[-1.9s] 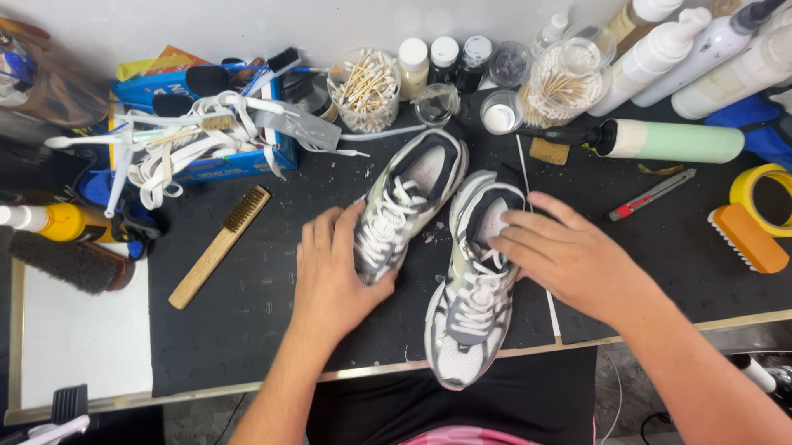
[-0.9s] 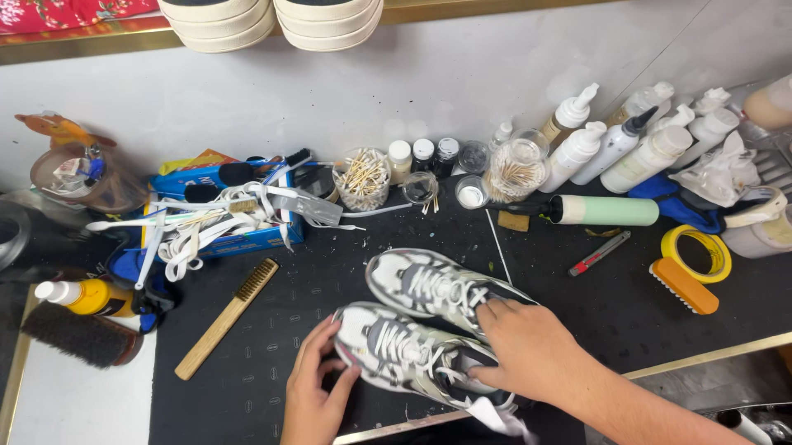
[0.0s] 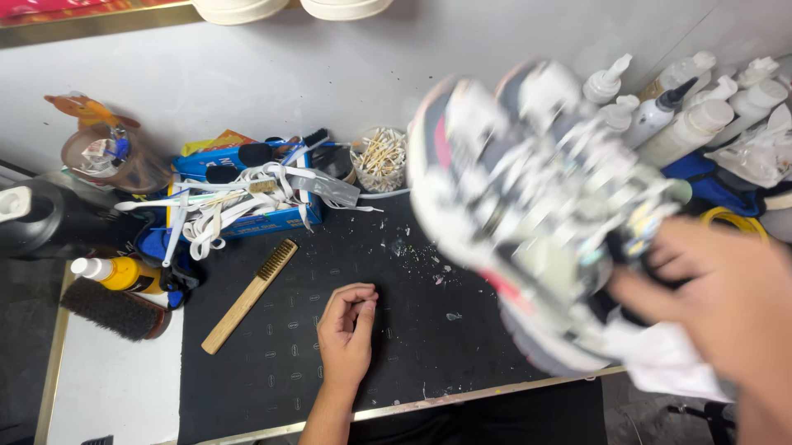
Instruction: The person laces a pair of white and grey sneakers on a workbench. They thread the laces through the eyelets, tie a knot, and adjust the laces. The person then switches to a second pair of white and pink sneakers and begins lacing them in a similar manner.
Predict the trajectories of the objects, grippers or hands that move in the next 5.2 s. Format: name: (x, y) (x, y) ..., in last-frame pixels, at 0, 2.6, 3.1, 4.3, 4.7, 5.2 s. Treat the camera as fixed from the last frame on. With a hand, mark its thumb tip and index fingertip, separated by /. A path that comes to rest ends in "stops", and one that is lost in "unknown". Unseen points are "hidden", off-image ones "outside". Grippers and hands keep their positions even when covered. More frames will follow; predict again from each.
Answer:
white and grey sneaker: (594, 167) outside hidden hidden hidden hidden
white and grey sneaker: (520, 229) outside hidden hidden hidden hidden
white and pink sneaker: hidden hidden (426, 299) (361, 305) (353, 304) (353, 304)
white and pink sneaker: hidden hidden (483, 331) (457, 296) stops
white shoelace: hidden hidden hidden (454, 266) (452, 273) (439, 272)
left hand: (370, 302)/(371, 293) (393, 302)/(404, 284) (385, 333)/(370, 303) (338, 313)/(345, 271) (447, 291)/(445, 258) (438, 284)/(437, 266)

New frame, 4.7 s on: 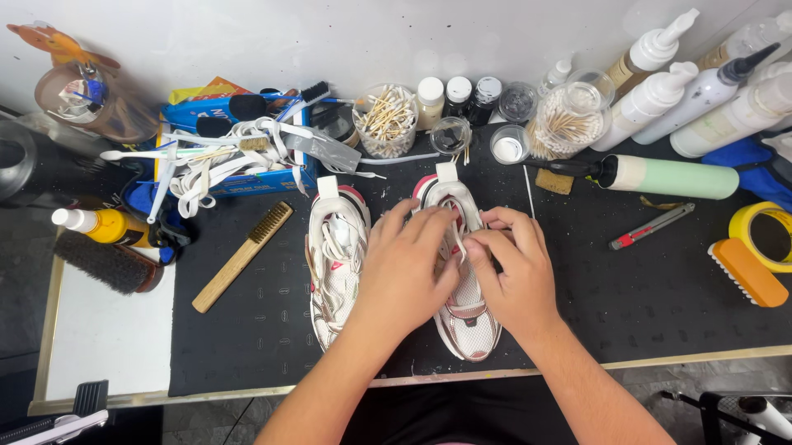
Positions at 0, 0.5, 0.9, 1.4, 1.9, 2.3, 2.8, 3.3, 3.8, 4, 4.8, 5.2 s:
white shoelace: (455, 241) (440, 241) (491, 200) (457, 218) (491, 213) (463, 286) (465, 291) (459, 292) (448, 289) (450, 292) (457, 304) (450, 307)
left hand: (448, 261)/(448, 225) (437, 255)/(437, 236) (499, 210)/(502, 191) (435, 180)/(426, 177) (433, 230)/(425, 225) (188, 223)/(194, 226) (441, 283)/(424, 267) (388, 288)/(385, 279) (305, 237)/(278, 232) (312, 229)/(298, 213) (445, 303)/(429, 278) (421, 307)/(422, 299)
right hand: (467, 251)/(469, 233) (470, 260)/(471, 242) (470, 281)/(485, 253) (470, 218)/(485, 198) (559, 218)/(555, 194) (740, 261)/(749, 251) (551, 298)/(551, 264) (469, 303)/(473, 277) (470, 287)/(466, 270) (463, 293)/(461, 271) (467, 312)/(467, 304) (463, 303)/(459, 291)

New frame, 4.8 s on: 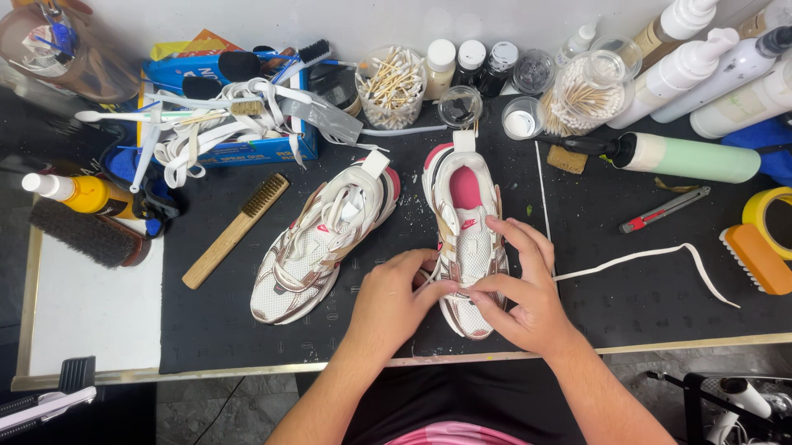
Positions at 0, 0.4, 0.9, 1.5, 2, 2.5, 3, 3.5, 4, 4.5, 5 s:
white shoelace: (462, 286) (455, 289) (459, 293) (462, 286) (462, 286) (469, 285) (482, 285) (475, 281) (462, 285) (472, 282) (452, 285)
left hand: (450, 285)/(434, 259) (425, 289)/(426, 280) (426, 284)/(425, 272) (449, 294)/(444, 285) (448, 287)/(443, 277) (458, 287)/(447, 287) (460, 299)/(453, 289) (455, 279)/(447, 276) (450, 283)/(443, 286) (452, 291)/(449, 278) (441, 283)/(443, 270)
right hand: (473, 294)/(474, 287) (469, 285)/(466, 273) (474, 292)/(465, 276) (471, 281)/(466, 272) (468, 284)/(466, 273) (467, 282)/(465, 273) (467, 284)/(465, 277) (467, 286)/(465, 275) (463, 277)/(460, 272) (471, 282)/(465, 276) (460, 280)/(459, 266)

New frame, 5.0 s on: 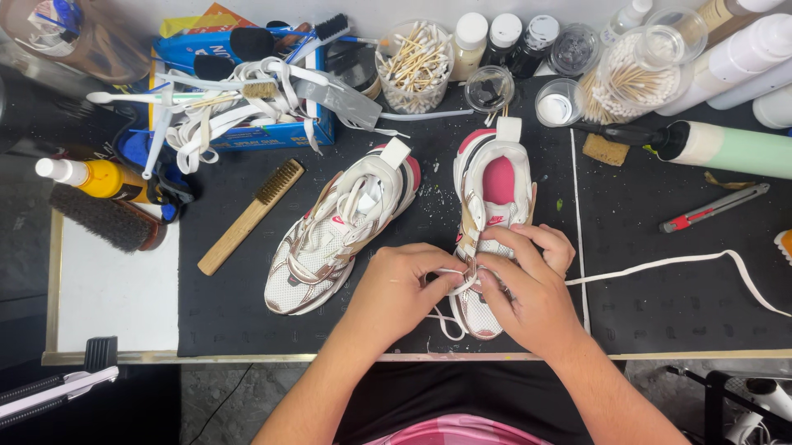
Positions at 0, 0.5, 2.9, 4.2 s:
white shoelace: (470, 282) (469, 282) (551, 271) (529, 272)
left hand: (458, 280)/(461, 266) (462, 274)/(461, 265) (475, 288)/(482, 261) (484, 282)/(489, 267)
right hand: (480, 276)/(478, 262) (479, 276)/(477, 265) outside (542, 245)/(554, 244)

